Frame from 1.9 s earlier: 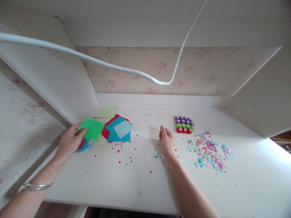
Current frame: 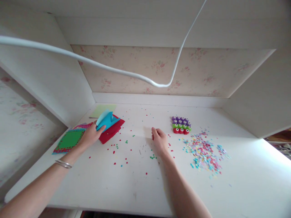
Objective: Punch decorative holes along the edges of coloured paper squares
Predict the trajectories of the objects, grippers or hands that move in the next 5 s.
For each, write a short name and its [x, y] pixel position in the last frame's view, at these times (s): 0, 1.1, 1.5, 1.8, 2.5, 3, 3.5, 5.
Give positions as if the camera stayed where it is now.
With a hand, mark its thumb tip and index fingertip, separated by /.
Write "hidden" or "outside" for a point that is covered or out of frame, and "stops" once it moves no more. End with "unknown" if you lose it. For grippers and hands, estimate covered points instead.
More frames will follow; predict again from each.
light blue paper square: hidden [115, 125] [115, 123] [113, 123] [112, 120] [117, 123] [114, 118] [141, 144]
turquoise paper sheets: hidden [104, 125] [112, 129] [113, 128] [108, 125] [106, 125] [112, 126] [110, 128]

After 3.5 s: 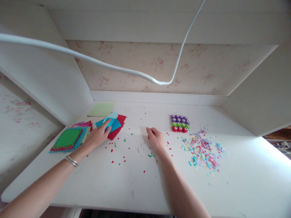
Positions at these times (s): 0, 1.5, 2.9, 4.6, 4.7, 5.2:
light blue paper square: [112, 116] [139, 142] stops
cluster of purple and green punches: [180, 121] [180, 121] [158, 110] [149, 108] stops
red craft punch: [175, 128] [175, 128] [156, 119] [144, 113] stops
red craft punch: [185, 130] [185, 130] [161, 118] [152, 114] stops
red craft punch: [180, 129] [180, 129] [159, 119] [149, 113] stops
left hand: [110, 128]/[110, 120] [141, 154]/[145, 145] [160, 121]/[155, 109] unknown
right hand: [148, 128]/[148, 136] [156, 124]/[153, 132] [166, 104]/[163, 106] [151, 126]/[148, 129] stops

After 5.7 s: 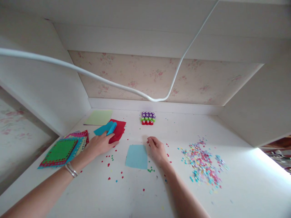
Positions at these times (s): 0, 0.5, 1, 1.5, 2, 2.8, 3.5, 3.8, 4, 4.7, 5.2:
light blue paper square: [137, 156] [137, 156] [138, 155] [139, 152] [145, 148] [143, 153] [144, 154] [143, 154] [143, 155] [142, 156] [140, 157]
red craft punch: [144, 122] [144, 122] [144, 122] [144, 123] [131, 140] [129, 144] [130, 144] [130, 144] [131, 144] stops
left hand: [116, 140]/[114, 133] [120, 140]/[119, 134] [138, 129]/[141, 125] [141, 124]/[147, 124] [131, 141]/[134, 138] [129, 146]/[132, 142] [129, 146]/[131, 141] [129, 147]/[131, 142] [129, 147]/[131, 142] [130, 148]/[133, 143] [130, 149]/[133, 145]
right hand: [151, 138]/[147, 141] [148, 140]/[145, 141] [141, 154]/[140, 145] [143, 149]/[142, 143] [148, 145]/[149, 138] [144, 146]/[144, 143] [144, 146]/[144, 144] [144, 147]/[144, 144] [144, 147]/[144, 144] [142, 148]/[141, 145] [140, 157]/[138, 148]

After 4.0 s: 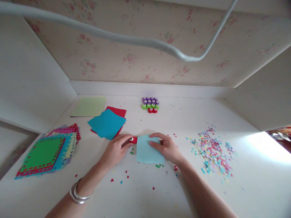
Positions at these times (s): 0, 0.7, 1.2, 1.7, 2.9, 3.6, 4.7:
light blue paper square: [149, 150] [148, 151] [146, 152] [144, 151] [146, 153] [146, 155] [150, 154]
red craft punch: [133, 140] [135, 141] [135, 142] [135, 140] [138, 142] [136, 144] [164, 154]
left hand: [131, 143]/[134, 137] [133, 145]/[136, 138] [134, 146]/[136, 140] [133, 145]/[135, 138] [139, 138]/[139, 142] [140, 140]/[134, 144] [147, 162]/[148, 152]
right hand: [151, 142]/[149, 138] [148, 144]/[147, 140] [146, 154]/[143, 143] [146, 153]/[143, 143] [146, 156]/[144, 145] [147, 159]/[145, 148] [168, 156]/[164, 150]

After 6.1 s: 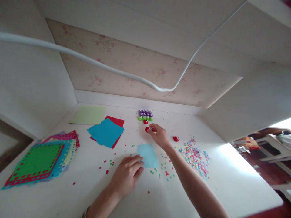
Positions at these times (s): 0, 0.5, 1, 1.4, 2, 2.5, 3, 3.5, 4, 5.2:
light blue paper square: [147, 156] [147, 156] [153, 152] [152, 155] [152, 157] [151, 158] [148, 156] [149, 153] [151, 155] [157, 167]
red craft punch: [148, 130] [136, 153] [136, 155] [136, 153] [136, 154] [138, 156] [138, 156] [138, 155] [139, 154] [137, 156]
left hand: [141, 166]/[146, 163] [135, 158]/[138, 147] [136, 157]/[137, 151] [135, 156]/[135, 150] [136, 157]/[136, 151] [138, 159]/[139, 153] [137, 158]/[139, 151] [136, 159]/[138, 152] [140, 154]/[139, 150] [140, 151]/[137, 155]
right hand: [149, 131]/[148, 127] [146, 152]/[147, 139] [155, 150]/[154, 145] [154, 152]/[153, 146] [153, 154]/[152, 150] [152, 157]/[150, 151] [149, 161]/[146, 153] [149, 161]/[146, 153] [149, 162]/[146, 153] [150, 165]/[147, 156]

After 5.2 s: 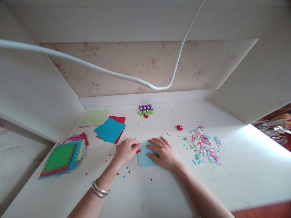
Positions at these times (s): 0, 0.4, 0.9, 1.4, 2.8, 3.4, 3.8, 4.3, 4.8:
light blue paper square: [147, 155] [144, 154] [133, 147] [133, 147] [133, 147] [133, 147] [137, 148] [146, 137] [143, 137]
red craft punch: [137, 148] [128, 147] [141, 150] [183, 126] stops
red craft punch: [146, 116] [146, 116] [146, 116] [146, 116] [145, 116] [133, 145] [132, 146] [135, 146] [136, 147]
left hand: [139, 143]/[138, 148] [129, 147]/[130, 145] [138, 152]/[139, 142] [135, 154]/[138, 152] [140, 164]/[147, 161] [140, 162]/[144, 165] [131, 148]/[132, 140] [134, 147]/[135, 141] [137, 149]/[137, 143]
right hand: [149, 155]/[146, 147] [149, 155]/[146, 147] [145, 155]/[141, 144] [183, 127]/[184, 125] [144, 116]/[144, 114] [132, 147]/[129, 140] [150, 150]/[151, 136] [155, 142]/[161, 131] [153, 145]/[157, 133]

